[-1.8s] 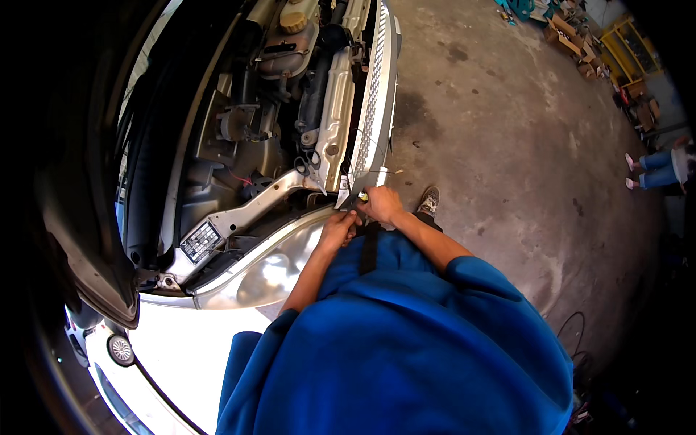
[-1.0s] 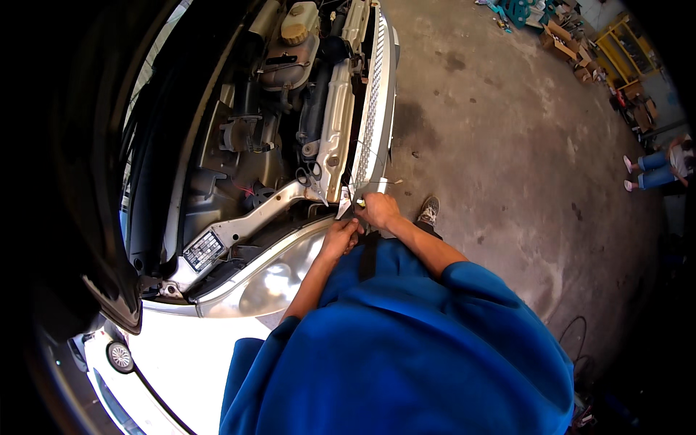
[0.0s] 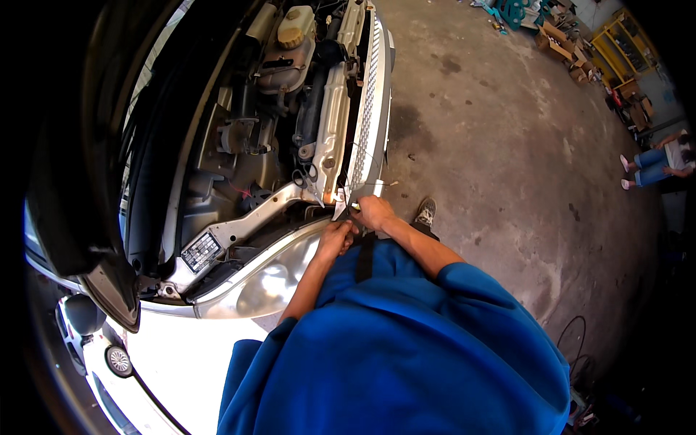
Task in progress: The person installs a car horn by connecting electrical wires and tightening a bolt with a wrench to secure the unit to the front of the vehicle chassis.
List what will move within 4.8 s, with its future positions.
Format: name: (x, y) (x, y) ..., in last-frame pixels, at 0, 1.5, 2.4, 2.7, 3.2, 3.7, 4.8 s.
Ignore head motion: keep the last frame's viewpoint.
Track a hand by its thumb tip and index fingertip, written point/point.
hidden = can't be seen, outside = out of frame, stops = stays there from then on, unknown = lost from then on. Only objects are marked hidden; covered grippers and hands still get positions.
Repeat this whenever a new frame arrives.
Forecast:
yellow and black screwdriver: (356, 207) (366, 206) (360, 213) (362, 214) (375, 206) (361, 201) (379, 198)
right hand: (353, 213)/(362, 209) (361, 211)/(371, 204) (358, 222)/(366, 213) (359, 219)/(366, 209) (366, 209)/(373, 208) (350, 204)/(354, 210) (369, 201)/(371, 202)

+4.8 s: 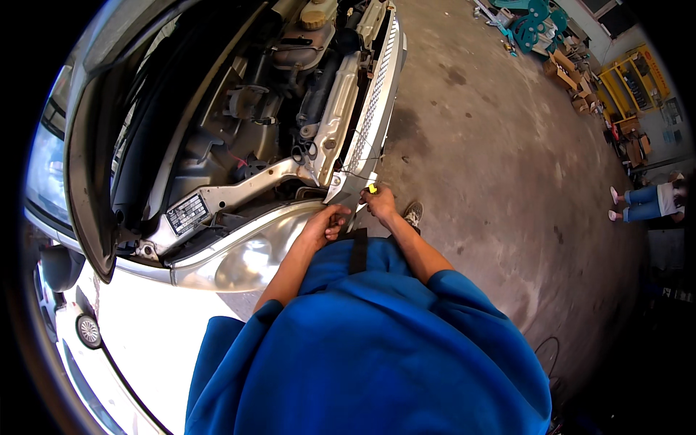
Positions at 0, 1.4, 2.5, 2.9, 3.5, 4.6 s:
yellow and black screwdriver: (372, 189) (375, 156) (361, 164) (363, 161) (363, 163) (363, 178)
thin black electrical wire with terminal: (350, 210) hidden (348, 175) stops
left hand: (338, 205)/(347, 213) (360, 159)/(358, 161) (354, 175)/(350, 181) (356, 176)/(354, 175) (355, 181)/(354, 175) (353, 174)/(355, 179)
right hand: (362, 190)/(363, 192) (369, 166)/(371, 164) (353, 171)/(360, 172) (356, 172)/(358, 170) (357, 172)/(359, 172) (366, 182)/(359, 172)

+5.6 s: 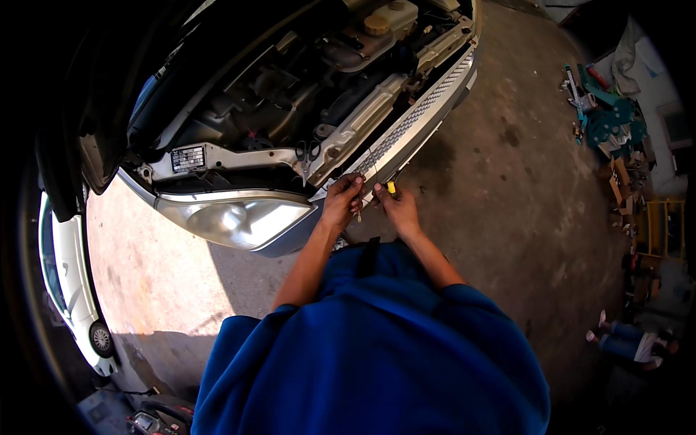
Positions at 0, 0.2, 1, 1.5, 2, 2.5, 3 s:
yellow and black screwdriver: (391, 188) (374, 193) (382, 199) (378, 201) (377, 200) (377, 203) (372, 205)
thin black electrical wire with terminal: (360, 196) (362, 185) (348, 186) (351, 178) stops
left hand: (359, 179)/(363, 180) (357, 174)/(361, 174) (316, 155)/(323, 155) (319, 136)/(339, 129) (321, 134)/(344, 130) (324, 138)/(341, 134) (318, 138)/(336, 134)
right hand: (376, 188)/(377, 194) (365, 197)/(368, 193) (379, 208)/(385, 194) (374, 208)/(381, 193) (373, 207)/(379, 192) (372, 209)/(379, 193) (368, 213)/(377, 196)

